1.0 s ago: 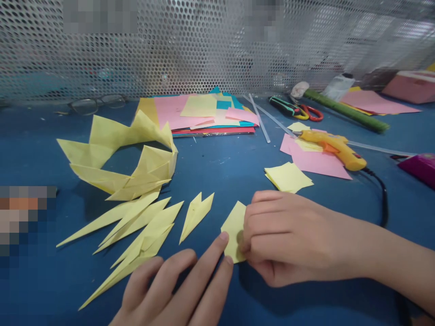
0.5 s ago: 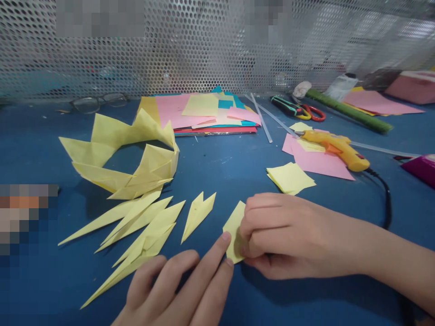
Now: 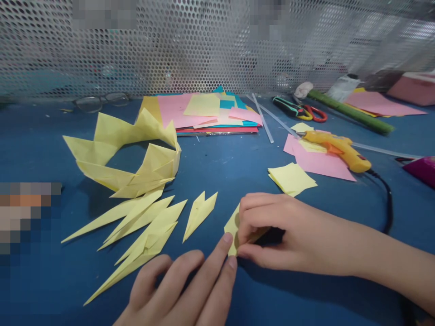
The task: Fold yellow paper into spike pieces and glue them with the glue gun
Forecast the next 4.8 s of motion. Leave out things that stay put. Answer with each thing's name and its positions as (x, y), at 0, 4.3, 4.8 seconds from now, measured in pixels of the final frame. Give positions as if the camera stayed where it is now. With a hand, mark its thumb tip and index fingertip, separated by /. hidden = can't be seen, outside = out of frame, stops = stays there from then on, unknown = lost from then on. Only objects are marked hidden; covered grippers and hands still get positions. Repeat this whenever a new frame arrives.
yellow paper sheet with folded flaps: (235, 232) (262, 247) (260, 249)
left hand: (229, 298)/(233, 260) (230, 319)/(244, 266) unknown
right hand: (243, 251)/(251, 256) (257, 237)/(255, 240) (261, 237)/(252, 240)

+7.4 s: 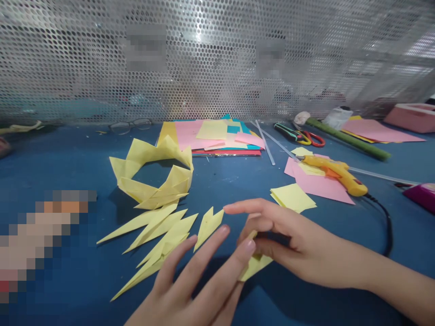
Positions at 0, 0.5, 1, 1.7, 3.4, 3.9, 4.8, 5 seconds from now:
yellow paper sheet with folded flaps: (256, 261) (230, 251) (246, 273) (242, 281) (234, 271) stops
left hand: (224, 309)/(245, 276) (232, 318)/(240, 265) unknown
right hand: (251, 243)/(227, 225) (250, 268)/(249, 255) (256, 249)/(246, 255) (251, 260)/(244, 266) (249, 267)/(255, 275) (247, 266)/(254, 274) (241, 269)/(252, 269) (242, 269)/(253, 271)

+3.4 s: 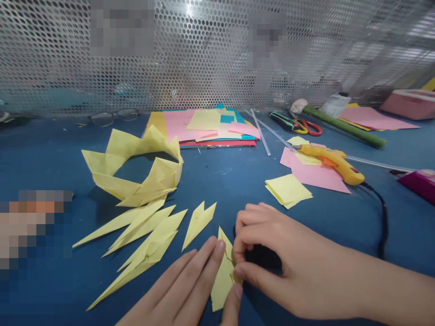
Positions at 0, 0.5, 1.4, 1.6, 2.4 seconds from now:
right hand: (241, 266)/(247, 274) (238, 265)/(246, 274) (232, 268)/(244, 268) (233, 268)/(245, 270) (243, 256)/(232, 264)

